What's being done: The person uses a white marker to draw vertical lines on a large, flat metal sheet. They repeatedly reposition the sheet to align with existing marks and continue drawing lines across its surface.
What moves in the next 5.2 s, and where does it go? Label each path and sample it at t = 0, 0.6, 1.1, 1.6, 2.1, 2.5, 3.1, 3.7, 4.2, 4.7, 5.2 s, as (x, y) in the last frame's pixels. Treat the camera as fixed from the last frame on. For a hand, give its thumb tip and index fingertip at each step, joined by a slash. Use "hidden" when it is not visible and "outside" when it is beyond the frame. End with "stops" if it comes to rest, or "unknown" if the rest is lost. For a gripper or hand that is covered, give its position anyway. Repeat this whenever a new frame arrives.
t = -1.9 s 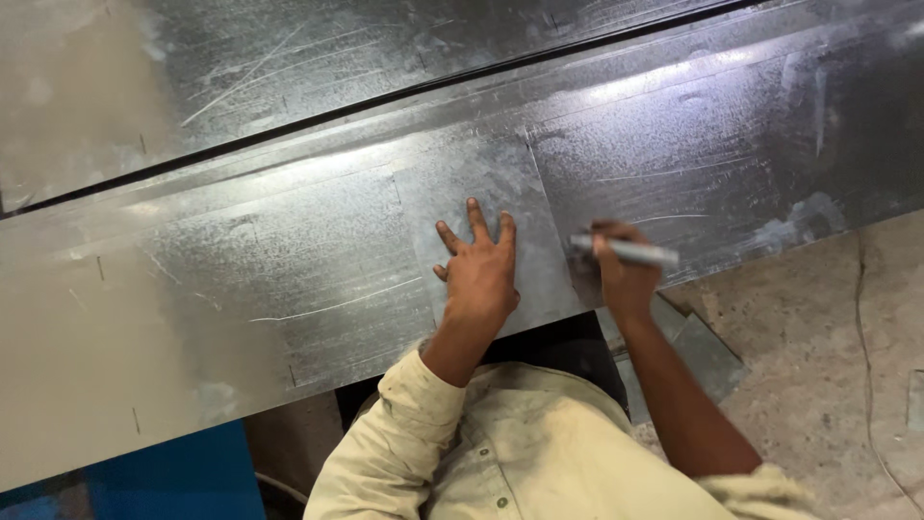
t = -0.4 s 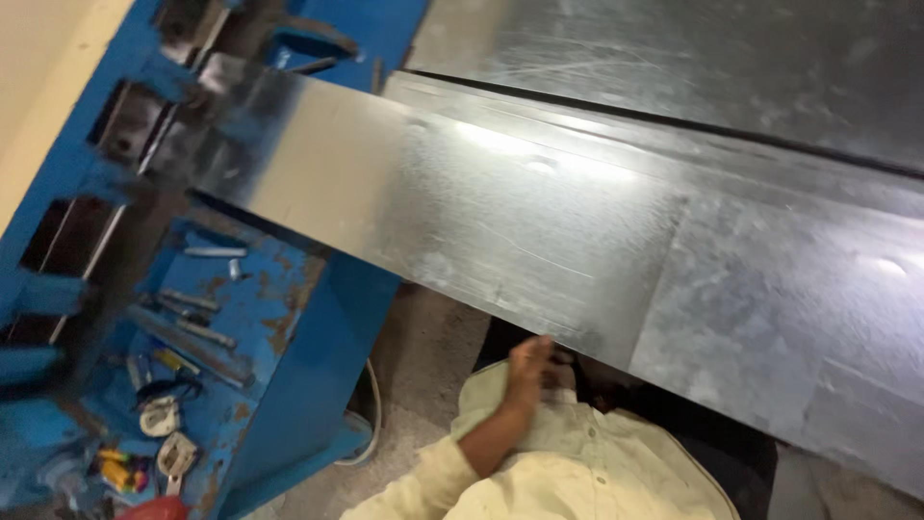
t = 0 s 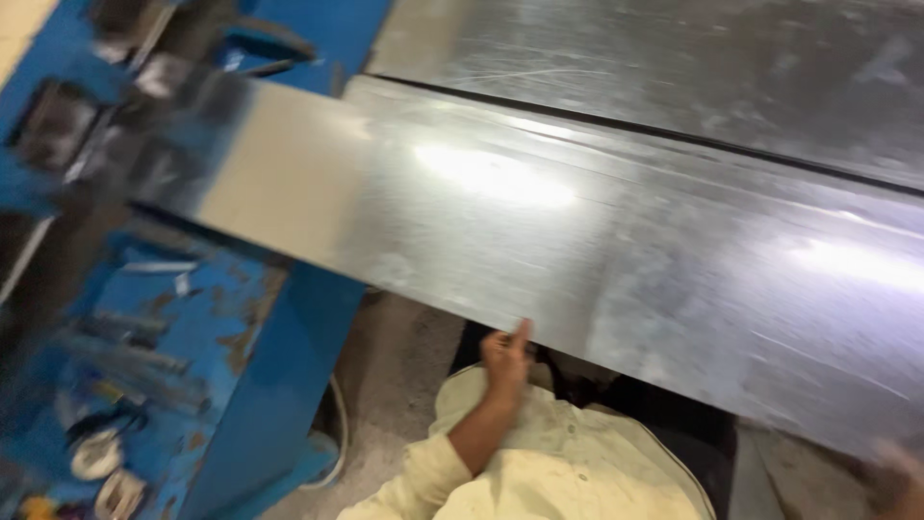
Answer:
white marker pen: hidden (779, 442) (722, 395) (709, 417) (700, 429) (701, 422) (705, 422) (707, 429) (707, 429) (705, 424) (733, 436)
small rectangular metal template: (676, 296) (676, 296) (605, 250) (697, 297) (694, 297) (693, 293) (692, 290) (687, 289) (691, 290) stops
long galvanized metal sheet: (520, 243) (562, 269) stops
left hand: (524, 322)/(519, 348) (364, 298)/(369, 304) (526, 257)/(482, 225) (570, 378)/(570, 301) (569, 377)/(581, 306) (572, 375)/(575, 301) (574, 374)/(579, 299) (572, 374)/(578, 303) (575, 371)/(575, 300) (570, 368)/(569, 296) (565, 365)/(576, 299)
right hand: (740, 306)/(751, 296) (757, 408)/(776, 400) (690, 372)/(709, 354) (665, 411)/(696, 380) (666, 407)/(689, 391) (664, 404)/(687, 386) (665, 400)/(690, 386) (665, 400)/(691, 396) (665, 400)/(691, 395) (660, 400)/(689, 391) (699, 412)/(712, 396)

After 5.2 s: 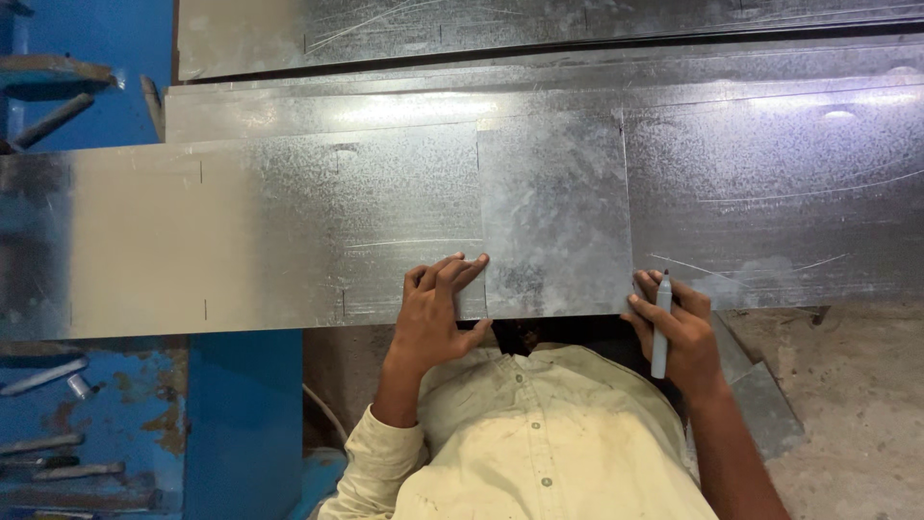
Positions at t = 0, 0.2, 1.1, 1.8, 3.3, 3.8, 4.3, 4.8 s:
white marker pen: (661, 325) (661, 327) (668, 323) (675, 330) (673, 167) (691, 189) (693, 317) (693, 327)
small rectangular metal template: (554, 217) (555, 216) (558, 217) (602, 196) (583, 238) (578, 236) (596, 204) (603, 195)
left hand: (490, 321)/(472, 256) (490, 321)/(478, 256) (492, 327)/(482, 256) (501, 320)/(489, 258) (553, 271)/(592, 217) (554, 273)/(594, 213) (555, 267)/(600, 207) (556, 267)/(600, 207)
right hand: (628, 313)/(632, 295) (627, 313)/(631, 297) (634, 322)/(638, 297) (638, 318)/(644, 302) (644, 149)/(650, 146) (657, 174)/(659, 175) (665, 292)/(672, 286) (665, 297)/(668, 293)

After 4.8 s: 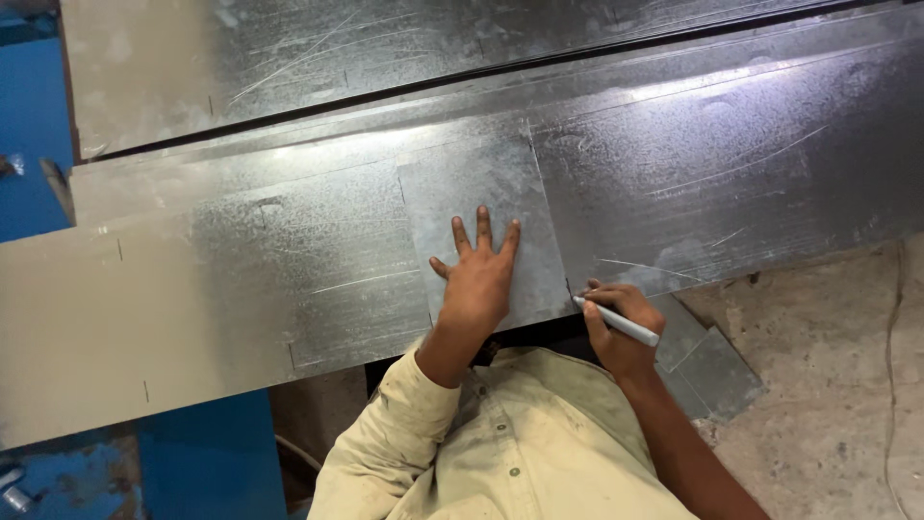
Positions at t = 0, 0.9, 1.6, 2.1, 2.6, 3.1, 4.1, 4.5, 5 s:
white marker pen: (618, 321) hidden (618, 288) (581, 294) (560, 286) (569, 280) (578, 304) stops
small rectangular metal template: (484, 233) (321, 267) (321, 267) (377, 248) (471, 230) (460, 223) (465, 225) (463, 228) (457, 226)
long galvanized metal sheet: (397, 257) (332, 269) (422, 223) (377, 246) stops
left hand: (486, 286)/(515, 222) (304, 355)/(292, 356) (258, 355)/(228, 363) (386, 226)/(335, 218) (438, 331)/(404, 269) (446, 334)/(410, 267) (447, 334)/(415, 269) stops

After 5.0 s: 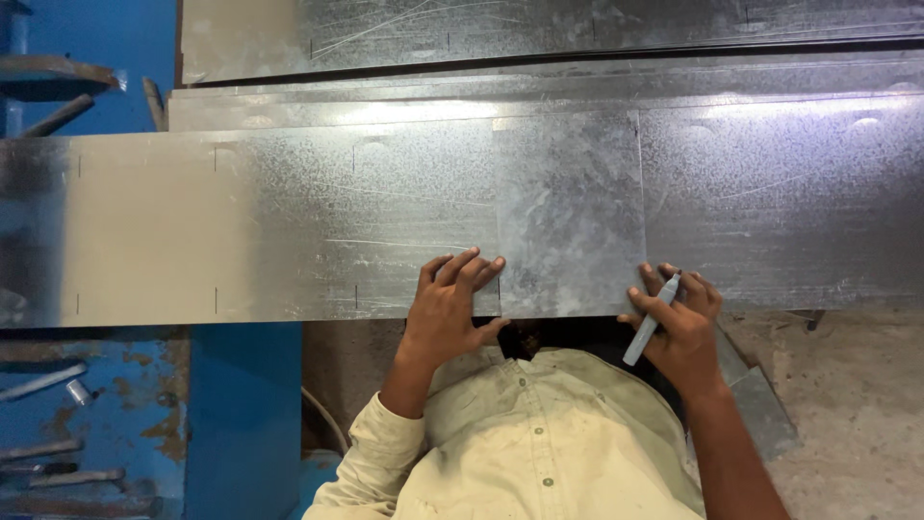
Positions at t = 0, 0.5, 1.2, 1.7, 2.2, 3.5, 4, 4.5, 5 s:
white marker pen: (651, 319) (650, 315) (652, 316) (651, 317) (649, 314) (669, 322) (668, 320) (667, 315) (769, 274)
left hand: (507, 320)/(494, 256) (505, 317)/(493, 253) (506, 317)/(492, 252) (505, 318)/(493, 253) (504, 316)/(495, 252) (503, 312)/(497, 248) (504, 310)/(496, 247) (502, 307)/(492, 245) (500, 284)/(451, 208)
right hand: (620, 317)/(632, 290) (618, 316)/(631, 290) (619, 316)/(632, 291) (618, 316)/(633, 290) (615, 315)/(631, 289) (643, 315)/(649, 295) (640, 312)/(646, 294) (640, 309)/(646, 289) (757, 249)/(729, 225)

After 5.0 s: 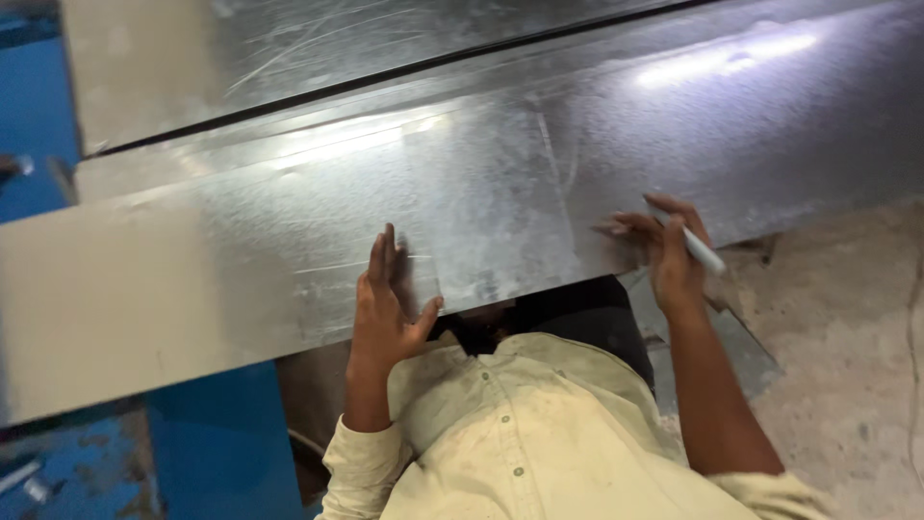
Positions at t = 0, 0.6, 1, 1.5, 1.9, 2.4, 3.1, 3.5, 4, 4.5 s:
white marker pen: (687, 240) (611, 147) (606, 149) (611, 158) (638, 242) (663, 281) (692, 253) (696, 226) (721, 208) (631, 236)
small rectangular metal template: (489, 204) (517, 230) (511, 223) (517, 218) (514, 206) (533, 199) (533, 198) (482, 201) stops
long galvanized metal sheet: (400, 224) (400, 224) (400, 224) (400, 224) (400, 224) (400, 224) (400, 224) (400, 203) (415, 231) (412, 224)
left hand: (445, 296)/(381, 232) (513, 278)/(530, 198) (505, 271)/(524, 199) (512, 262)/(529, 193) (513, 256)/(537, 196) (535, 262)/(551, 195) (529, 263)/(537, 206) (450, 345)/(442, 352) (434, 315)/(458, 328) (352, 325)/(376, 339)
right hand: (671, 218)/(645, 201) (581, 128)/(589, 139) (578, 132)/(583, 139) (590, 139)/(592, 151) (616, 223)/(622, 224) (640, 258)/(645, 259) (665, 229)/(674, 224) (674, 207)/(669, 192) (702, 179)/(699, 186) (612, 209)/(612, 210)

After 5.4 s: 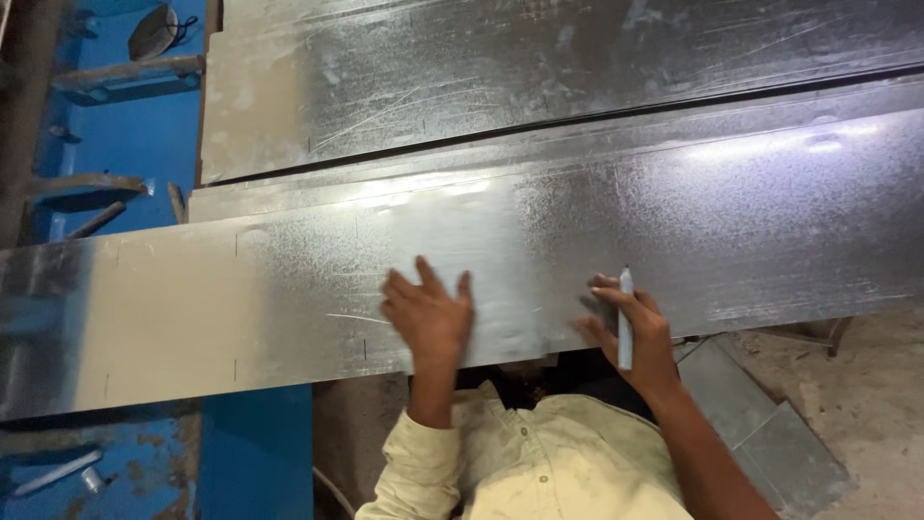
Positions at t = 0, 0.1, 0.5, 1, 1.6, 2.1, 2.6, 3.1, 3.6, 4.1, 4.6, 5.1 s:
white marker pen: (625, 318) (632, 325) (646, 335) (642, 336) (650, 355) (646, 345) (649, 345) (672, 352) stops
small rectangular metal template: (469, 274) (509, 269) (558, 265) (544, 260) (547, 271) (545, 260) (545, 260) (547, 258) stops
left hand: (466, 272)/(415, 256) (495, 286)/(450, 262) (498, 363)/(476, 300) (498, 366)/(484, 305) (501, 374)/(481, 310) (500, 363)/(474, 301) (502, 362)/(473, 302) (496, 365)/(477, 302) stops
right hand: (586, 318)/(598, 288) (590, 346)/(606, 295) (614, 369)/(615, 310) (605, 356)/(613, 315) (611, 361)/(620, 330) (607, 355)/(617, 321) (608, 355)/(619, 319) (635, 350)/(638, 326) (639, 350)/(640, 335) (639, 348)/(643, 344) (640, 347)/(644, 344) (637, 349)/(640, 337)

